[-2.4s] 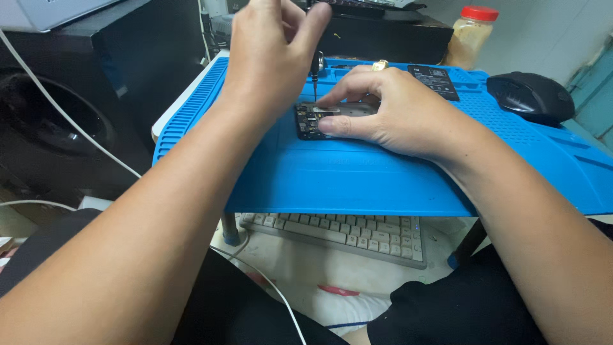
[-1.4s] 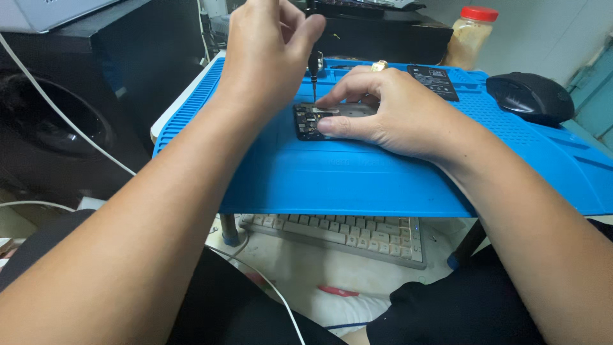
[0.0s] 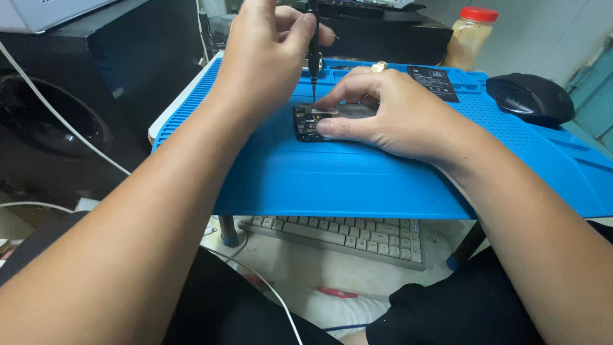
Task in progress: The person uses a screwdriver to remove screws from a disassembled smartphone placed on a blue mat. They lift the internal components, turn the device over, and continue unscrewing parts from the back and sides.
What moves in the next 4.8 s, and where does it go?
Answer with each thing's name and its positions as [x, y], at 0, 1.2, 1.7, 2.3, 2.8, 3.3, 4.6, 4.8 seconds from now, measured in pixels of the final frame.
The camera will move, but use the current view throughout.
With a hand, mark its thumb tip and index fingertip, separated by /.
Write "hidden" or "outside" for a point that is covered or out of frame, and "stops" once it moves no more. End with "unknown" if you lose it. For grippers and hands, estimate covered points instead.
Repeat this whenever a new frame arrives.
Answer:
black precision screwdriver: [313, 46] [291, 40] [262, 36] [229, 30] [265, 34] hidden [330, 30] [330, 30]
opened black smartphone: [350, 120] [351, 120] [354, 122] [385, 128] [379, 84] [356, 103] [364, 119] [364, 119]
small black plastic phone cover piece: hidden hidden hidden hidden hidden [432, 17] [372, 46] [363, 53]
left hand: [310, 16]/[312, 9] [295, 8]/[287, 7] unknown
right hand: [318, 130]/[317, 112] [321, 129]/[319, 111] [366, 135]/[353, 92] [371, 136]/[377, 111] [398, 85]/[413, 50] [411, 36]/[422, 13] [374, 63]/[373, 72] [378, 71]/[370, 71]

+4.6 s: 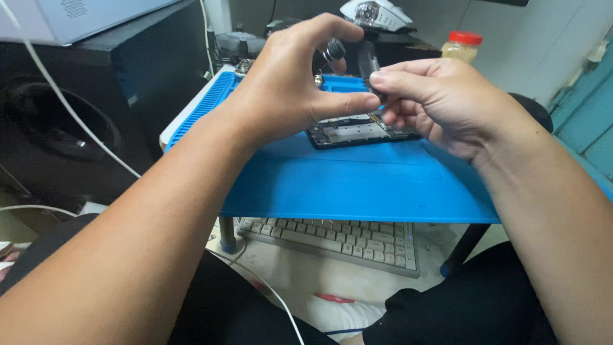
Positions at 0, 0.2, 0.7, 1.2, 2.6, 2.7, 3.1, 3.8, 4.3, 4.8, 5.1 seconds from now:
black precision screwdriver: [332, 51] [333, 51] [345, 41] [344, 74] [296, 97] [296, 96] [299, 97] [303, 98] [307, 102] [246, 41] [218, 47]
small black plastic phone cover piece: [370, 65] [362, 71] [377, 63] [384, 112] [327, 126] stops
left hand: [375, 107]/[362, 41] [372, 92]/[361, 45] [379, 71]/[368, 62] [386, 133]/[377, 72] [330, 139]/[322, 105] [331, 140]/[321, 108] [334, 140]/[324, 108] [334, 141]/[322, 114] [331, 149]/[316, 109] [226, 3]/[252, 27] [205, 15]/[208, 13]
right hand: [371, 80]/[370, 88] [375, 87]/[367, 87] [388, 53]/[380, 55] [369, 84]/[370, 45] [349, 144]/[340, 117] [349, 144]/[339, 118] [349, 144]/[337, 120] [347, 145]/[329, 124] [334, 131]/[334, 137] [324, 127]/[331, 130] [324, 126]/[333, 132]

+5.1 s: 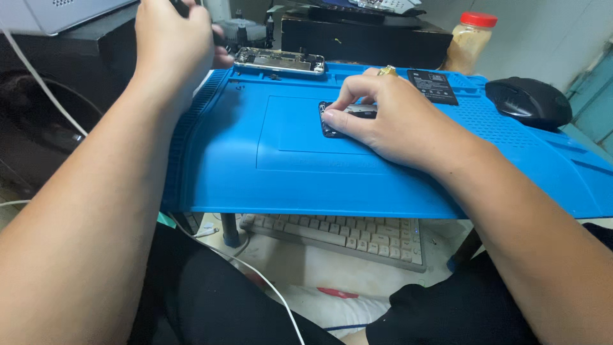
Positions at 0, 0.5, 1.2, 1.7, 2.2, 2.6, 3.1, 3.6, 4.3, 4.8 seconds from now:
black precision screwdriver: [213, 34] [205, 33] [267, 33] [300, 51] [305, 52] stops
left hand: [198, 0]/outside [212, 24]/[201, 26] [265, 3]/[266, 3] [299, 23]/[302, 26] [306, 27]/[308, 30] [307, 29]/[309, 36] [309, 29]/[309, 36] [310, 27]/[305, 35] [310, 26]/[306, 34] [312, 26]/[310, 37]
right hand: [324, 117]/[334, 123] [328, 112]/[336, 126] [327, 107]/[339, 125] stops

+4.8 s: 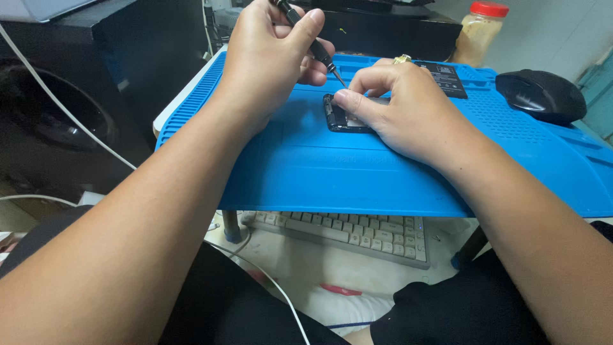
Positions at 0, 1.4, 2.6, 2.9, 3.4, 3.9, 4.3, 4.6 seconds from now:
black precision screwdriver: [312, 42] [326, 46] [340, 53] [344, 49] [347, 20] [342, 33] [343, 31] [339, 39]
left hand: [320, 13]/[318, 25] [342, 18]/[331, 38] [364, 13]/[327, 28] [366, 16]/[340, 24] [359, 20]/outside [352, 17]/outside [344, 24]/outside [347, 22]/outside
right hand: [335, 96]/[349, 117] [333, 105]/[344, 118] stops

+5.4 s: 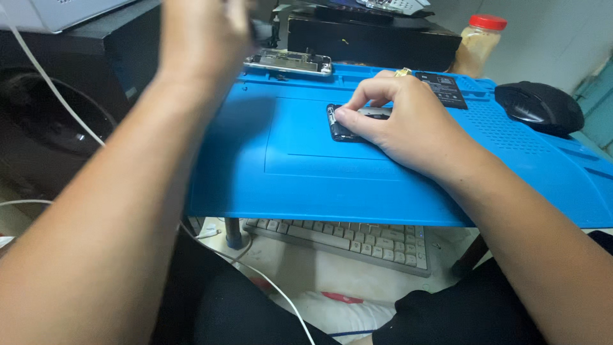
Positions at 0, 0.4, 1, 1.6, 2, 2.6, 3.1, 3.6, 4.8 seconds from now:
black precision screwdriver: [255, 31] [222, 44] [232, 36] [318, 56] [323, 56] [331, 55] [340, 67] [349, 62] [361, 67]
left hand: [277, 21]/[254, 43] [238, 19]/[224, 37] [232, 10]/[234, 30] [313, 39]/outside [320, 37]/[304, 19] [332, 16]/[325, 25] [345, 30]/[321, 50] [364, 18]/[360, 33] [373, 30]/[372, 24]
right hand: [335, 115]/[344, 126] [336, 114]/[345, 125] [343, 111]/[341, 109] [346, 105]/[354, 109] [347, 107]/[356, 112] [360, 113]/[340, 104] [347, 112]/[340, 111] stops

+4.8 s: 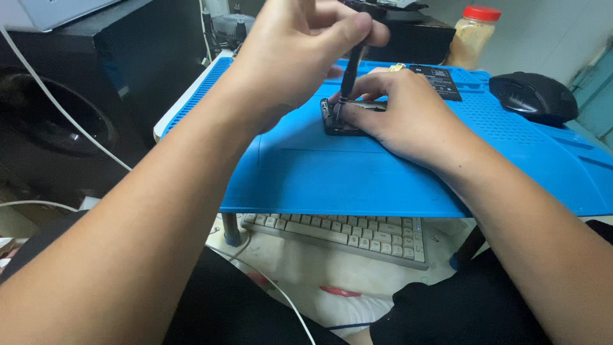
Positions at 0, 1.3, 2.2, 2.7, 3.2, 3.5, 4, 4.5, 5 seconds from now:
black precision screwdriver: [354, 59] [354, 29] [336, 38] [211, 6] [213, 35] [215, 37] [214, 36] [219, 24] [311, 39]
left hand: [365, 22]/[364, 16] [362, 26]/outside [348, 43]/outside outside [210, 12]/outside [210, 11]/outside [211, 11]/outside [219, 4]/[199, 11] [305, 17]/outside

